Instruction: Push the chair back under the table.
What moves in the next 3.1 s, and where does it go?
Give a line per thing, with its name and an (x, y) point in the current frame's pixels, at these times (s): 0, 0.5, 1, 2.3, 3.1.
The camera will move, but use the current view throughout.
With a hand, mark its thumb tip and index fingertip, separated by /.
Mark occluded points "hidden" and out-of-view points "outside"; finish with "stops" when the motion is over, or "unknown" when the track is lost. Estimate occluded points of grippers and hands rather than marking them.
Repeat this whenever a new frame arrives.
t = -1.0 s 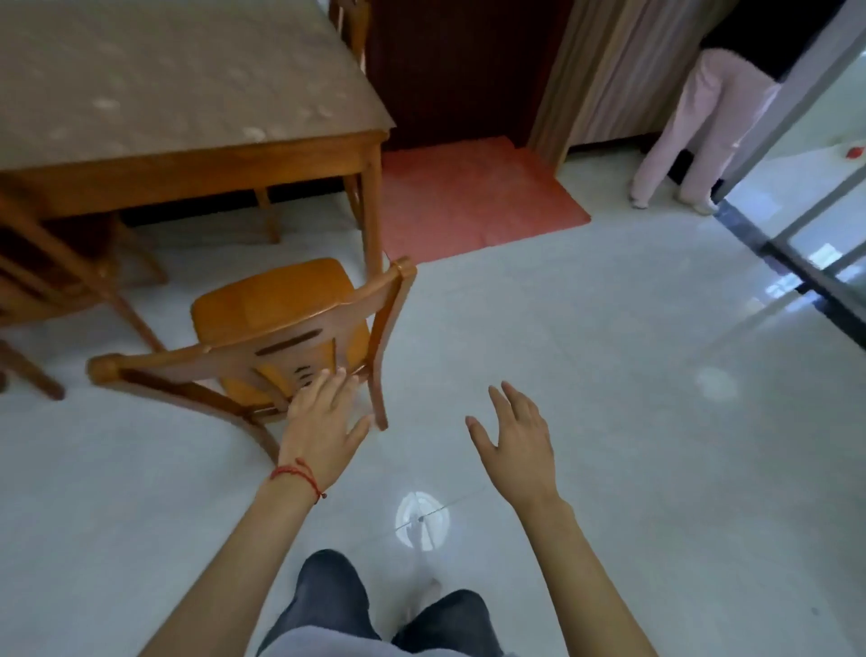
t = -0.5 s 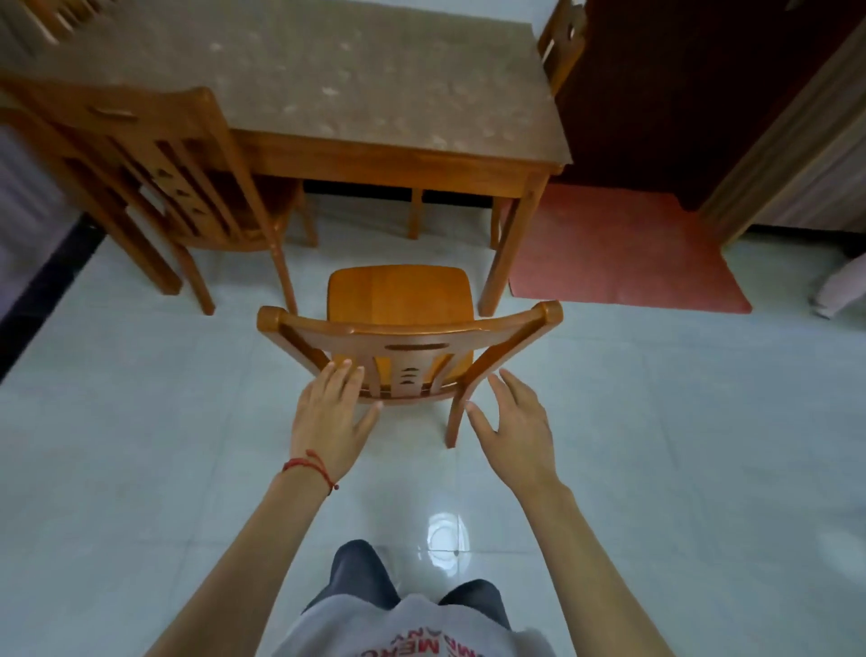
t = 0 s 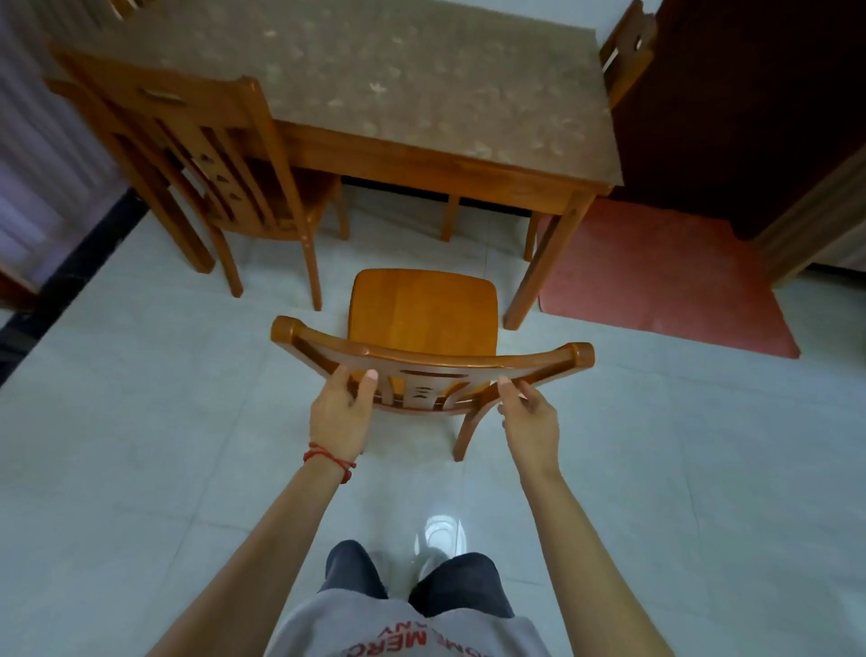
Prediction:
wooden chair: (425, 352) (430, 348) (416, 310) (436, 204) (440, 177)
left hand: (372, 367)/(373, 375) (373, 338)/(373, 367) (351, 283)/(352, 310) (399, 149)/(397, 165) (410, 112)/(406, 130)
right hand: (501, 375)/(495, 387) (490, 353)/(485, 371) (465, 306)/(462, 316) (481, 170)/(476, 191) (485, 134)/(480, 149)

